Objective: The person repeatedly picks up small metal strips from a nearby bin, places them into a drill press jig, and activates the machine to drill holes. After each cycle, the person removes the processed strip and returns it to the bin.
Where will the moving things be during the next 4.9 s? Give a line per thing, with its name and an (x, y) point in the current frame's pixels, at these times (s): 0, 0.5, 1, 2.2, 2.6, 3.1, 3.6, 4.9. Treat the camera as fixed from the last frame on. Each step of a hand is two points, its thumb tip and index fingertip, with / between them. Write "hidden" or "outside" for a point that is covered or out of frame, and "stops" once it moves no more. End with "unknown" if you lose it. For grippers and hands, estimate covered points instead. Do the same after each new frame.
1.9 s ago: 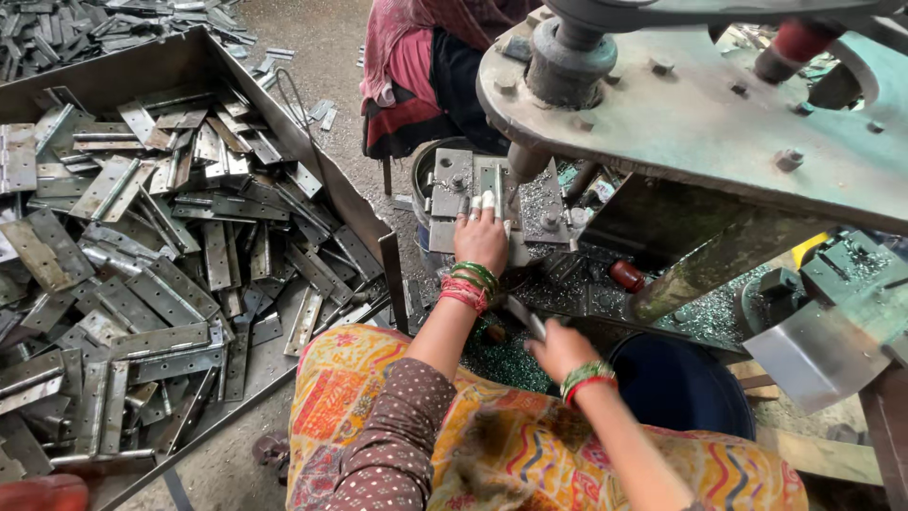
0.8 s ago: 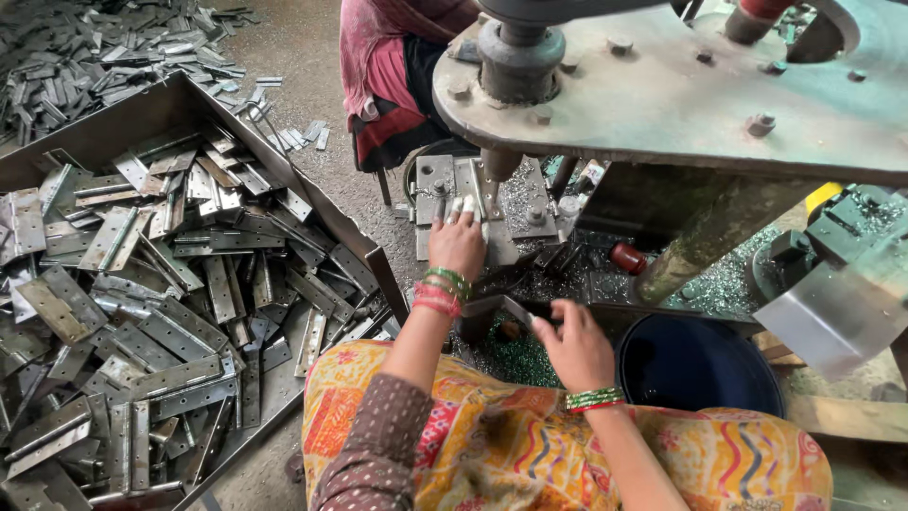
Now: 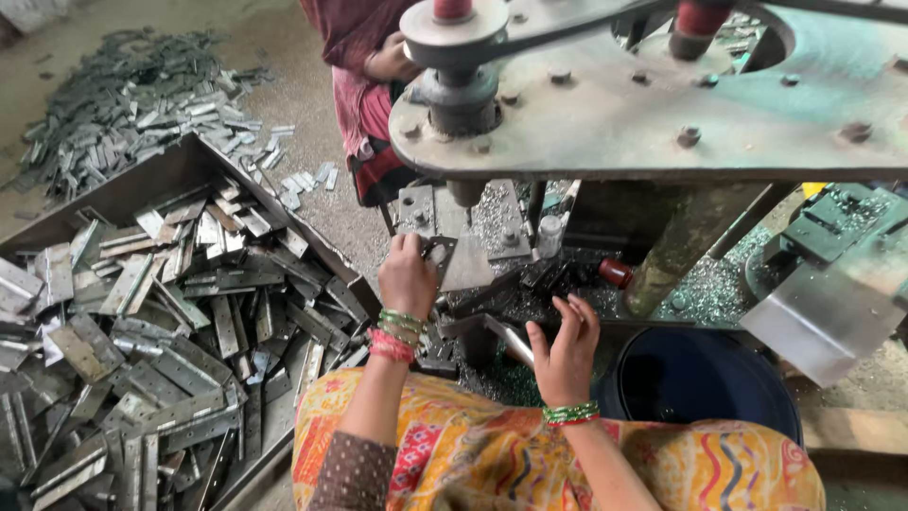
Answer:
rust-tinted steel hinge: (437, 255) (444, 252) (463, 243) (466, 232) (465, 229) (461, 216) (458, 200) (454, 202)
steel hinge with holes: (228, 325) (228, 325) (228, 325) (228, 325) (228, 325) (228, 325) (228, 325) (214, 340)
left hand: (427, 254)/(419, 241) (434, 271)/(418, 258) (475, 276)/(461, 264) (467, 263)/(461, 253) (471, 263)/(463, 248) (469, 265)/(465, 257) (463, 259)/(462, 248) (221, 352)/(200, 347)
right hand: (530, 321)/(557, 297) (529, 322)/(556, 298) (515, 353)/(539, 325) (522, 366)/(538, 355) (522, 368)/(543, 357) (522, 373)/(540, 362) (522, 385)/(540, 377) (520, 350)/(531, 336)

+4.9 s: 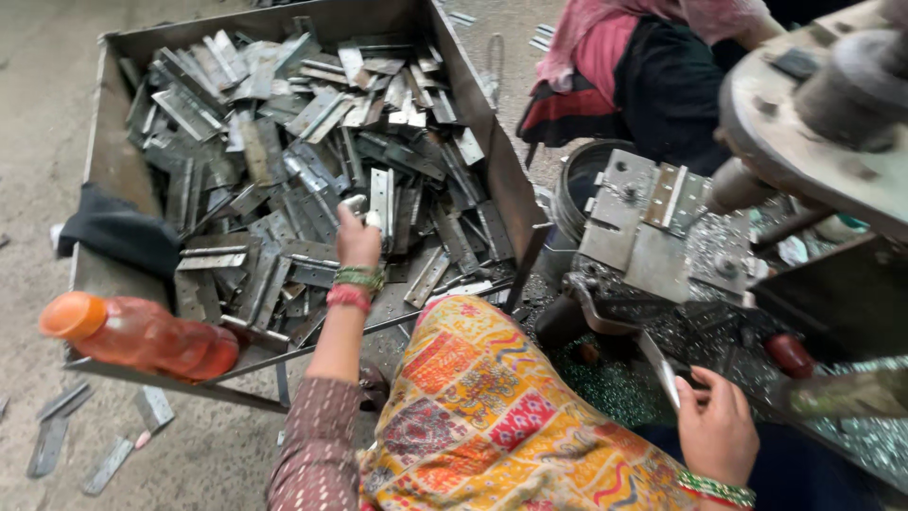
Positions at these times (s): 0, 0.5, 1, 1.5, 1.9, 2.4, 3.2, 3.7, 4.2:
bent metal lever handle: (660, 369) (668, 364) (666, 360) (654, 361) (645, 379) (646, 379) (643, 380) (707, 396) (692, 382)
steel hinge with holes: (380, 203) (655, 275) (686, 265) (681, 251) (687, 242) (693, 215) (690, 204) (706, 321) (657, 225)
left hand: (376, 215)/(360, 201) (604, 284)/(603, 259) (658, 302)/(655, 280) (649, 279)/(648, 264) (660, 270)/(653, 258) (664, 260)/(661, 249) (658, 243)/(654, 239) (665, 332)/(674, 314) (634, 246)/(636, 231)
right hand: (679, 381)/(697, 374) (680, 384)/(698, 374) (670, 386)/(696, 375) (643, 392)/(672, 385) (634, 406)/(656, 406) (635, 405)/(658, 406) (632, 400)/(658, 401) (731, 381)/(774, 373) (726, 376)/(775, 369)

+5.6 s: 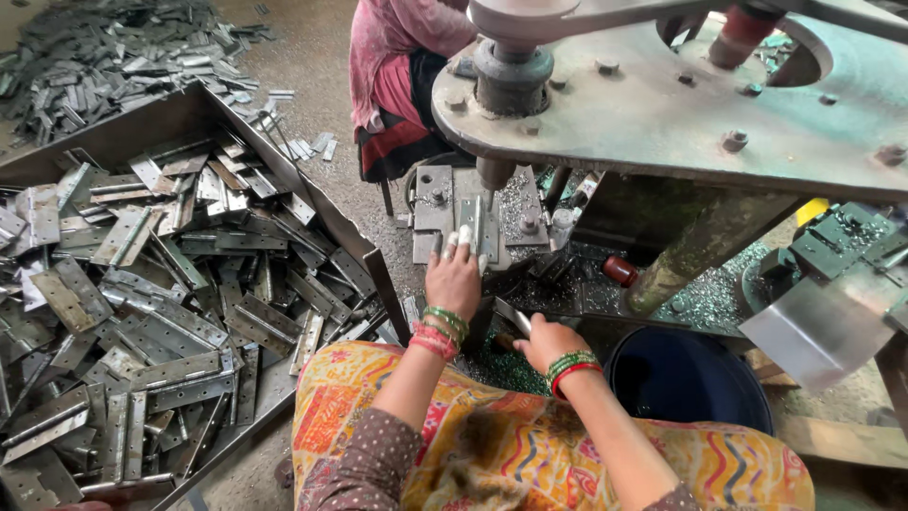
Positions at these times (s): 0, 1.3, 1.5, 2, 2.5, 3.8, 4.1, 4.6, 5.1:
bent metal lever handle: (515, 318) (518, 329) (524, 342) (520, 336) (519, 338) (516, 337) (512, 330) (527, 343) (522, 347)
steel hinge with holes: (477, 227) (471, 187) (473, 186) (473, 184) (473, 184) (473, 184) (473, 184) (473, 184) hidden
steel hinge with holes: hidden hidden hidden hidden (276, 312) (482, 243) (479, 243) (478, 232) (477, 221)
left hand: (476, 263)/(470, 255) (471, 235)/(471, 229) (471, 238)/(472, 232) (289, 305)/(293, 290) (265, 317)/(273, 302) (491, 265)/(477, 255) (487, 274)/(476, 265) (483, 269)/(474, 258) (479, 252)/(474, 244)
right hand: (519, 347)/(540, 337) (521, 356)/(543, 349) (522, 372)/(541, 364) (535, 334)/(547, 324) (533, 338)/(544, 325) (521, 359)/(539, 346) (517, 362)/(537, 346) (532, 367)/(548, 360) (529, 369)/(544, 366)

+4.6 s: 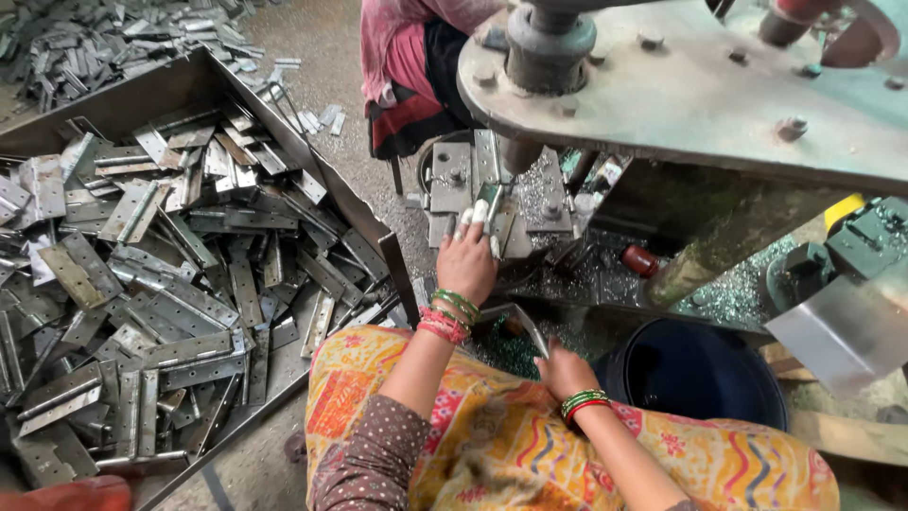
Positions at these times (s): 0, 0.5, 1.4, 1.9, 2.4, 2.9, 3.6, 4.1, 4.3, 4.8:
steel hinge with holes: (491, 217) (490, 205) (490, 183) (486, 176) (519, 266) (470, 214) (489, 215) (489, 203) (486, 201) (486, 194)
left hand: (494, 256)/(485, 243) (490, 237)/(485, 229) (487, 225)/(486, 226) (482, 217)/(481, 218) (495, 278)/(497, 267) (463, 243)/(458, 222) (490, 253)/(481, 232) (486, 236)/(482, 227) stops
right hand: (536, 355)/(552, 349) (533, 357)/(548, 355) (530, 346)/(553, 336) (525, 350)/(549, 345) (550, 307)/(576, 286) (545, 307)/(568, 288) (520, 358)/(541, 344) (527, 357)/(548, 345) stops

